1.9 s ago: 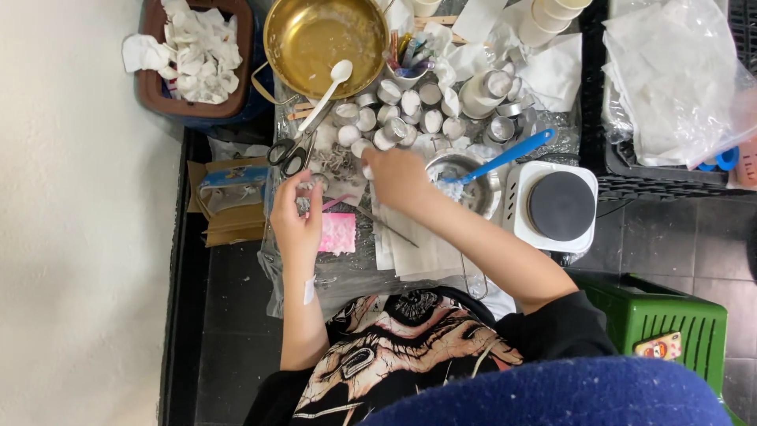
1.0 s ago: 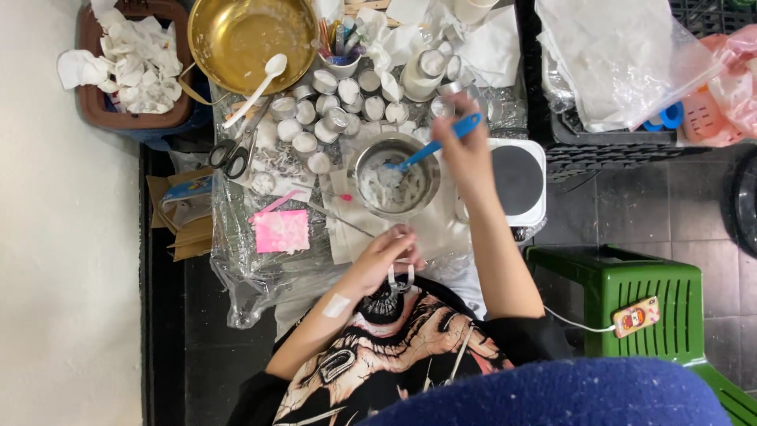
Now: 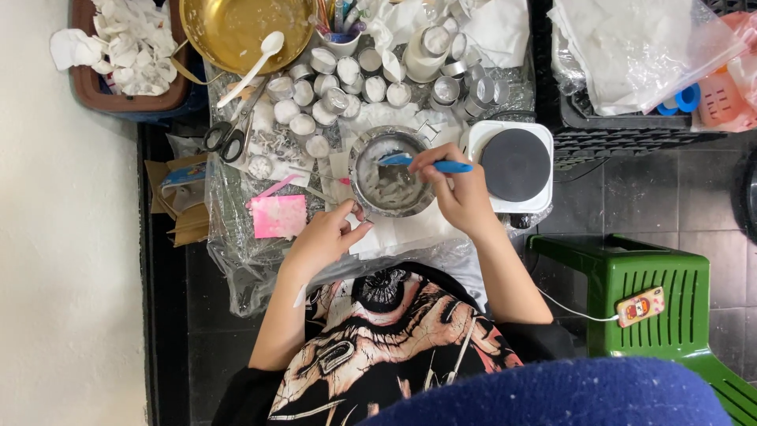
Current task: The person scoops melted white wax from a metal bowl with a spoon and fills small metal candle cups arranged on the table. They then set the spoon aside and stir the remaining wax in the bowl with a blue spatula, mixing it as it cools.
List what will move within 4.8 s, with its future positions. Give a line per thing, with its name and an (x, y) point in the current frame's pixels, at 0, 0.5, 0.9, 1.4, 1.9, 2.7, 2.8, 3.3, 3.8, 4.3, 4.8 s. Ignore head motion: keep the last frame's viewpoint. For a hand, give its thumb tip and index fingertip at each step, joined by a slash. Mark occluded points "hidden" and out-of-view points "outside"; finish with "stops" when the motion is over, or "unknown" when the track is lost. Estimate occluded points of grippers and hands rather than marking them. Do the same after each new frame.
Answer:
blue spatula: (426, 163) (460, 164) (451, 132) (441, 155) (444, 152) (438, 139) (444, 155) (446, 143) (420, 122) (448, 130) (412, 122)
left hand: (370, 228)/(358, 219) (378, 223)/(358, 221) (384, 227)/(362, 230) (378, 224)/(360, 226) (383, 226)/(363, 227) (384, 225)/(365, 224) (384, 225)/(367, 225) (392, 227)/(372, 230) (388, 226)/(371, 226) (378, 224)/(361, 222) (375, 222)/(358, 221)
right hand: (428, 165)/(425, 165) (461, 149)/(465, 143) (459, 118)/(454, 114) (432, 148)/(429, 149) (443, 143)/(442, 144) (426, 138)/(431, 134) (427, 156)/(436, 149) (436, 140)/(446, 138) (407, 127)/(413, 120) (436, 125)/(446, 122) (401, 129)/(406, 120)

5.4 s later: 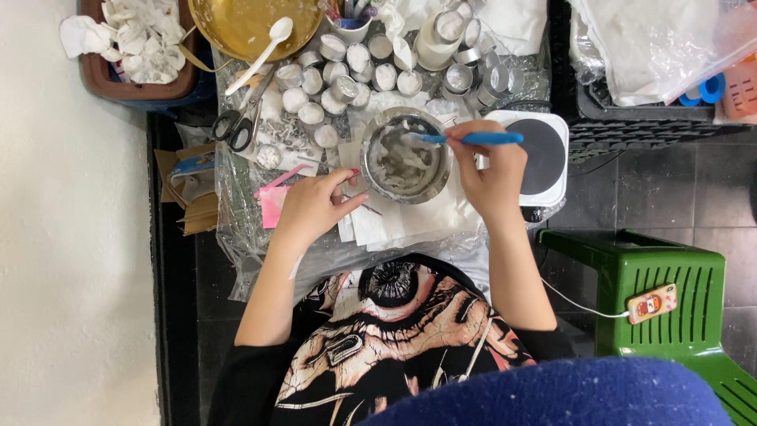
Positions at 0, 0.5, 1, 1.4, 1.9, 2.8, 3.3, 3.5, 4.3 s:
blue spatula: (464, 138) (425, 168) (466, 159) (446, 180) (450, 172) (457, 158) (451, 196) (462, 190) (474, 178)
left hand: (365, 199)/(352, 180) (362, 197)/(352, 178) (370, 207)/(353, 196) (373, 212)/(354, 204) (378, 216)/(357, 210) (381, 218)/(359, 216) (385, 219)/(364, 219) stops
right hand: (452, 137)/(458, 131) (426, 175)/(429, 172) (452, 158)/(464, 152) (431, 190)/(442, 178) (434, 176)/(449, 168) (444, 153)/(455, 152) (439, 195)/(454, 192) (450, 186)/(463, 184) (461, 176)/(477, 173)

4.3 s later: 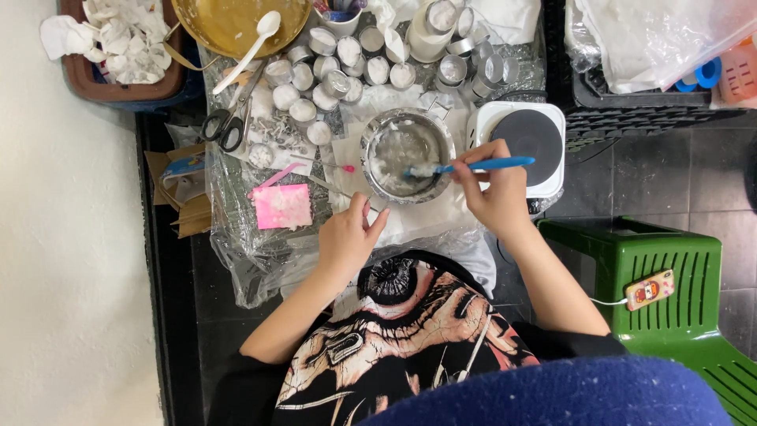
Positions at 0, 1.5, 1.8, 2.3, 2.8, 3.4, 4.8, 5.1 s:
blue spatula: (471, 166) (463, 158) (455, 141) (457, 140) (433, 116) (417, 120) (415, 143) (416, 159)
left hand: (387, 213)/(365, 214) (393, 220)/(373, 216) (394, 221)/(374, 216) (395, 220)/(376, 213) (389, 215)/(371, 209) (375, 201)/(357, 194) stops
right hand: (457, 165)/(473, 161) (452, 157)/(459, 153) (444, 142)/(452, 138) (446, 140)/(453, 136) (423, 119)/(425, 121) (412, 131)/(419, 135) (400, 124)/(403, 143) (394, 153)/(405, 169)

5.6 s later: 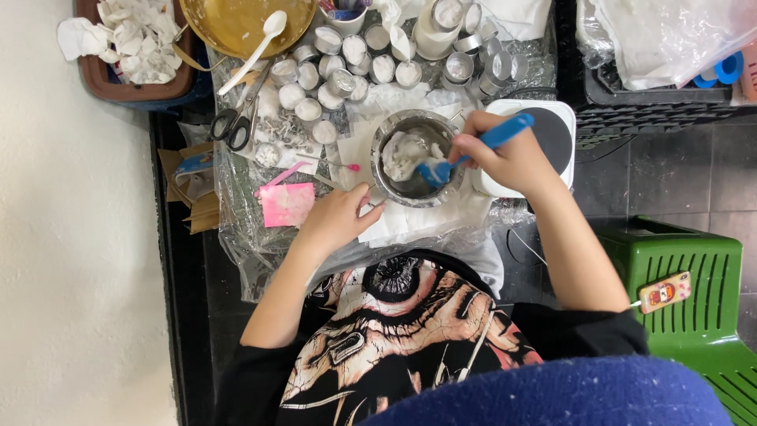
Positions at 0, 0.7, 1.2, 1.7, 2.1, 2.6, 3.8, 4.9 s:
blue spatula: (474, 148) (487, 165) (454, 183) (461, 179) (462, 173) (471, 170) (450, 163) (456, 155)
left hand: (383, 210)/(363, 204) (385, 213)/(365, 209) (386, 212)/(365, 210) (388, 213)/(367, 210) (389, 213)/(368, 212) stops
right hand: (456, 138)/(463, 151) (491, 139)/(486, 163) (440, 166)/(441, 176) (445, 163)/(454, 177) (441, 159)/(459, 170) (451, 155)/(461, 165) (422, 161)/(446, 161) (454, 127)/(446, 155)

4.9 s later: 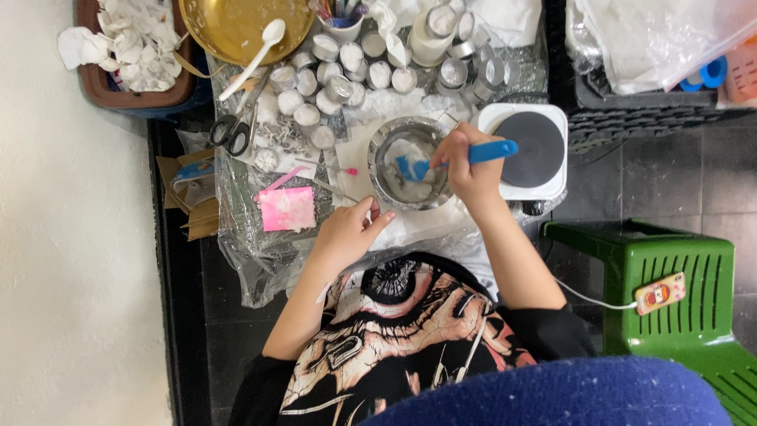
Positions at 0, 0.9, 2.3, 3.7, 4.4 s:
blue spatula: (457, 157) (455, 159) (464, 159) (472, 173) (444, 178)
right hand: (455, 130)/(447, 158) (436, 147)/(445, 155) (439, 165)/(459, 158) (490, 147)/(473, 167) (421, 169)/(445, 174)

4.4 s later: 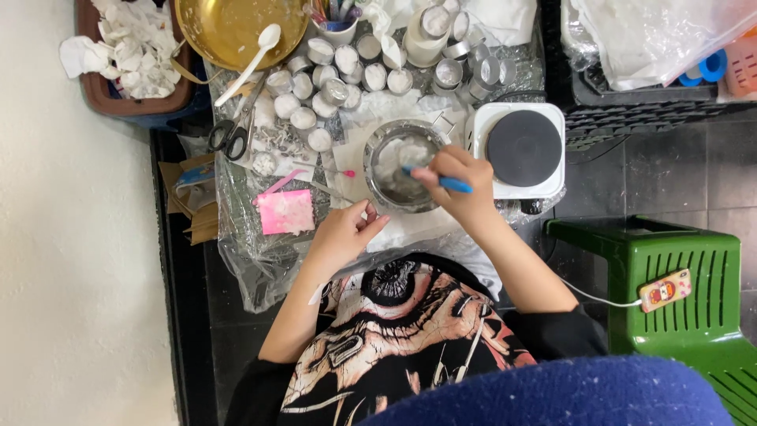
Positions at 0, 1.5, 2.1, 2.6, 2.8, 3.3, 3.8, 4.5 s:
blue spatula: (435, 179) (419, 159) (434, 147) (460, 154) (430, 157) (430, 162) (447, 156) (450, 176)
left hand: (387, 220)/(367, 227) (393, 216)/(375, 223) (393, 210)/(375, 218) (392, 209)/(374, 213) (393, 209)/(376, 215) (392, 209)/(375, 212) (392, 208)/(376, 213) (383, 207)/(364, 213)
right hand: (413, 170)/(437, 174) (412, 140)/(424, 153) (431, 125)/(432, 140) (465, 124)/(456, 151) (418, 133)/(438, 149) (422, 141)/(426, 148) (438, 131)/(445, 151) (435, 192)/(446, 181)

